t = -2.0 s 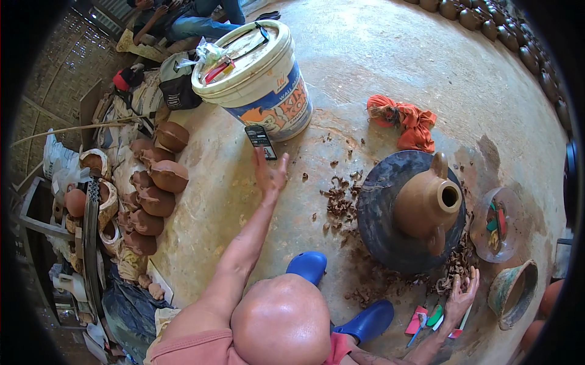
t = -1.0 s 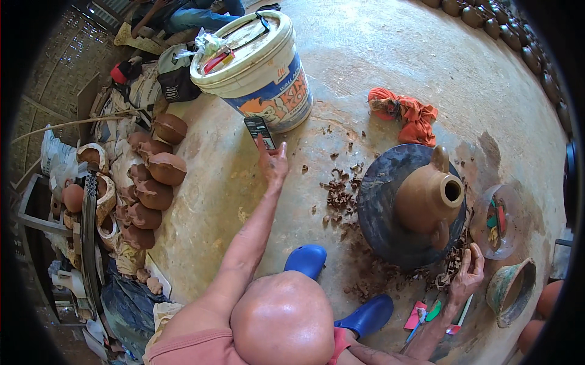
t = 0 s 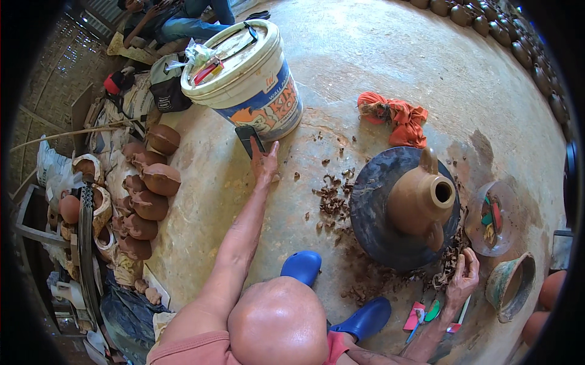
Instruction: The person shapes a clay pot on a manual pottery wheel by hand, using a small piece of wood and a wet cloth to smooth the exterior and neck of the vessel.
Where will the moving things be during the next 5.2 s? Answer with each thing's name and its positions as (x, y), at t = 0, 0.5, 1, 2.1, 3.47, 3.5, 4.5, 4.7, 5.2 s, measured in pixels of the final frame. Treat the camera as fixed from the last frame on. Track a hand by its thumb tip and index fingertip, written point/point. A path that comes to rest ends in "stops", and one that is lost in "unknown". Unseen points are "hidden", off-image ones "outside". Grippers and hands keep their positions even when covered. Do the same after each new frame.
left hand: (279, 144)/(251, 138) (330, 166)/(308, 149) (361, 182)/(357, 172) (375, 155)/(372, 154) (361, 182)/(356, 177) (360, 189)/(355, 183) (352, 189)/(346, 184) (350, 194)/(345, 188) (349, 177)/(343, 172)
right hand: (463, 257)/(467, 250) (461, 256)/(465, 248) (461, 256)/(464, 250) (461, 214)/(482, 196) (442, 213)/(455, 195) (439, 214)/(456, 195) (407, 229)/(451, 207) (416, 228)/(450, 211) (456, 207)/(466, 207)

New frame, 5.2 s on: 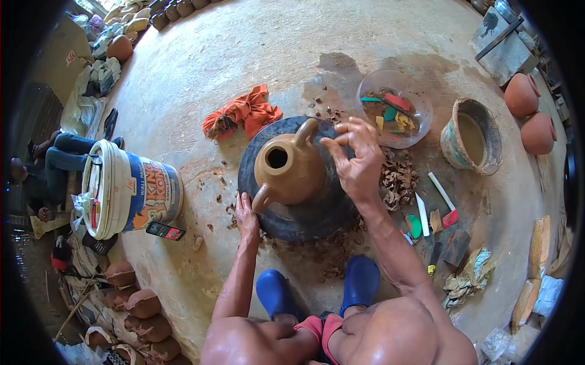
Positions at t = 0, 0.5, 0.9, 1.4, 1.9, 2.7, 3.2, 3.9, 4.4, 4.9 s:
left hand: (246, 195)/(243, 192) (245, 191)/(241, 188) (243, 193)/(240, 190) (246, 194)/(244, 191) (244, 197)/(240, 191) (248, 198)/(249, 191) (244, 197)/(241, 194) (252, 200)/(246, 198) (261, 211)/(251, 212) (288, 224)/(291, 224)
right hand: (322, 147)/(335, 137) (328, 117)/(326, 119) (323, 140)/(326, 126) (317, 169)/(308, 147) (318, 169)/(318, 150) (311, 176)/(317, 148) (288, 215)/(292, 178) (292, 200)/(333, 143) (292, 195)/(337, 150) (335, 190)/(343, 174)

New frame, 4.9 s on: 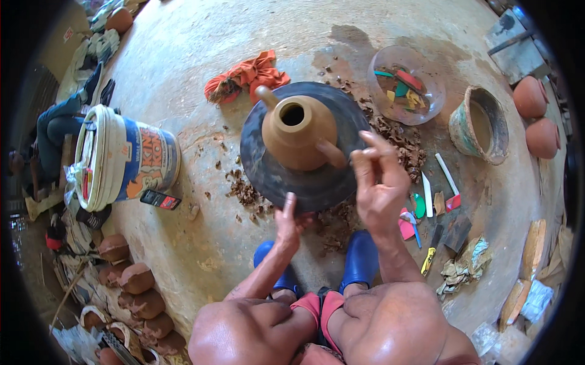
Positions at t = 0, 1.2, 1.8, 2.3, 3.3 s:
left hand: (291, 192)/(293, 193) (261, 176)/(257, 175) (262, 180)/(258, 178) (273, 177)/(263, 181) (275, 177)/(268, 175)
right hand: (351, 155)/(360, 139) (314, 165)/(340, 128) (346, 127)/(355, 119) (352, 116)/(355, 110) (352, 121)/(350, 115)

